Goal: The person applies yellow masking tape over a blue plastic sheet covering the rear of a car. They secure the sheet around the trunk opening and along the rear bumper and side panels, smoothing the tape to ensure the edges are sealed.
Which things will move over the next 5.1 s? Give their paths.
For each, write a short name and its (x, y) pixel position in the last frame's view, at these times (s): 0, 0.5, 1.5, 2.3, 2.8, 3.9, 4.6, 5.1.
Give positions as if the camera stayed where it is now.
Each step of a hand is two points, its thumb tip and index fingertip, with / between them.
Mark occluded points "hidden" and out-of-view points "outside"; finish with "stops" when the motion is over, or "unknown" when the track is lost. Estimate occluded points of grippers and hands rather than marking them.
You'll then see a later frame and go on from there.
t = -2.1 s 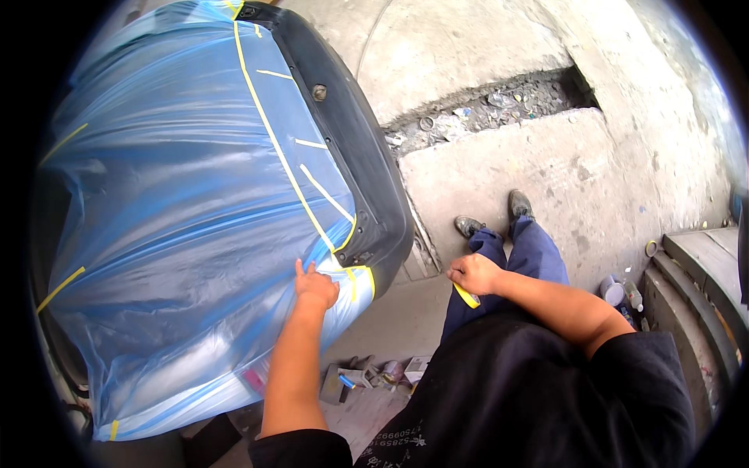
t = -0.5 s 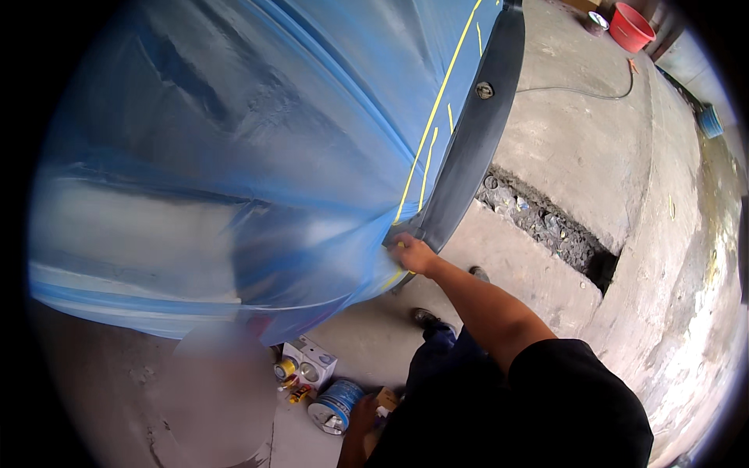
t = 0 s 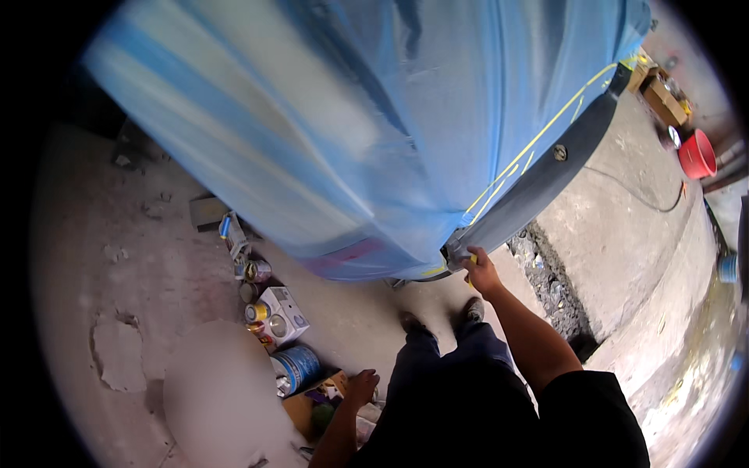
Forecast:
roll of yellow masking tape: (472, 264) (435, 325) (378, 261) (388, 264) (388, 265) hidden hidden (332, 258)
left hand: (378, 379)/(375, 371) (422, 330)/(421, 313) (385, 254)/(390, 254) (386, 250)/(389, 249) (386, 244)/(383, 247) (378, 257)/(382, 246) (325, 190)/(342, 196) (319, 181)/(332, 186)
right hand: (464, 262)/(468, 248) (442, 334)/(424, 295) (372, 263)/(378, 257) (375, 255)/(381, 250) (375, 257)/(380, 250) (417, 316)/(429, 316) (368, 294)/(377, 294) (327, 262)/(336, 258)

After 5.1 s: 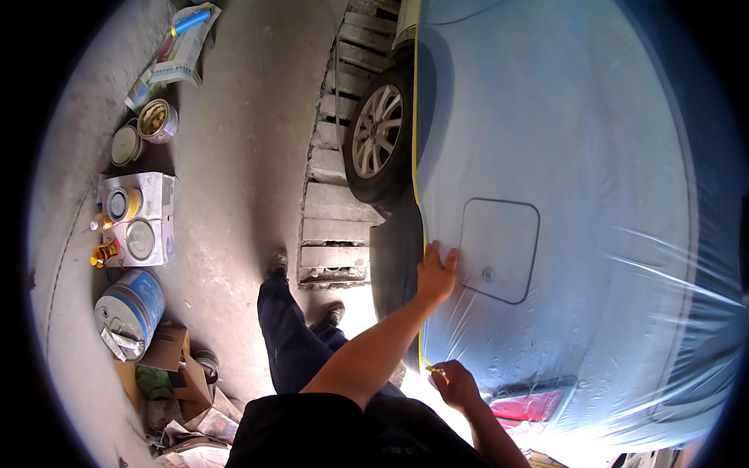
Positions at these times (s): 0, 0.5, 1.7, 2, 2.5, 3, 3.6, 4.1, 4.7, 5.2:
roll of yellow masking tape: (433, 370) (430, 329) (538, 325) (565, 327) (574, 317) (575, 316) (575, 313) (598, 342) (547, 338) (472, 276)
left hand: (453, 251)/(434, 243) (423, 321)/(424, 311) (418, 259)/(416, 262) (427, 259)/(425, 260) (428, 261)/(426, 263) (447, 268)/(427, 259) (534, 346)/(524, 299) (547, 345)/(533, 300) (500, 359)/(513, 327) (458, 277)/(457, 275)
right hand: (433, 375)/(433, 369) (422, 332)/(441, 297) (530, 335)/(537, 315) (553, 334)/(561, 316) (549, 336)/(555, 307) (549, 328)/(550, 325) (544, 322)/(547, 320) (565, 353)/(571, 343) (525, 359)/(540, 338) (466, 289)/(476, 247)

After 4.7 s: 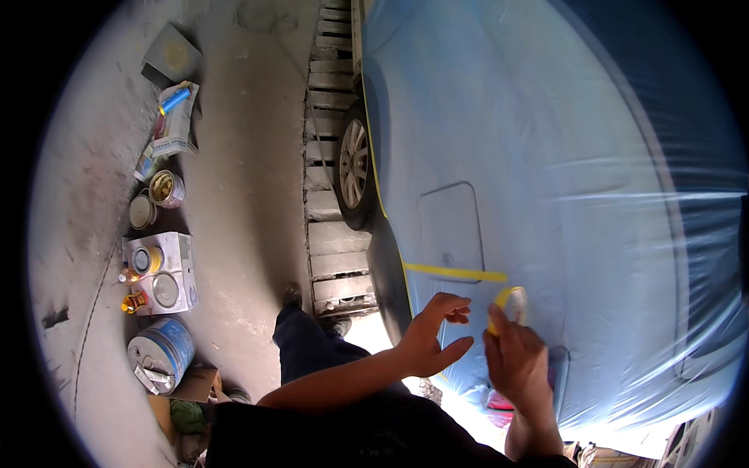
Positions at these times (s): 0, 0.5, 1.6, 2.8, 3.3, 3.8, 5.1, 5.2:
roll of yellow masking tape: (508, 309) (421, 263) (473, 165) (456, 172) (481, 207) (422, 375) hidden hidden
left hand: (467, 341)/(468, 304) (417, 269)/(418, 268) (396, 222)/(399, 229) (422, 209)/(395, 223) (444, 197)/(414, 207) (477, 269)/(485, 220) (383, 173)/(385, 180) (385, 173)/(388, 179)
right hand: (492, 337)/(497, 309) (416, 276)/(422, 236) (454, 187)/(453, 183) (441, 199)/(441, 196) (453, 237)/(454, 234) (398, 374)/(399, 377) (181, 258)/(178, 254) (182, 245)/(180, 241)

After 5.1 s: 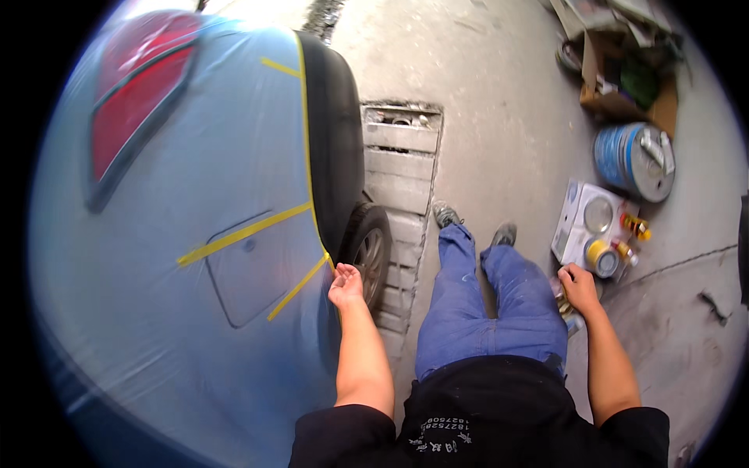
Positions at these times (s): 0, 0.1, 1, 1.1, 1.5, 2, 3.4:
roll of yellow masking tape: hidden hidden (518, 321) (519, 321) (517, 324) (530, 329) (600, 235)
left hand: (335, 276)/(335, 267) (333, 277)/(331, 268) (326, 298)/(330, 276) (327, 297)/(332, 276) (327, 287)/(330, 266) (328, 284)/(327, 267) (292, 144)/(285, 117)
right hand: (562, 273)/(564, 275) (555, 282)/(556, 284) (521, 307)/(519, 309) (522, 308)/(520, 311) (519, 310)/(518, 312) (533, 314)/(532, 316) (601, 212)/(600, 214)

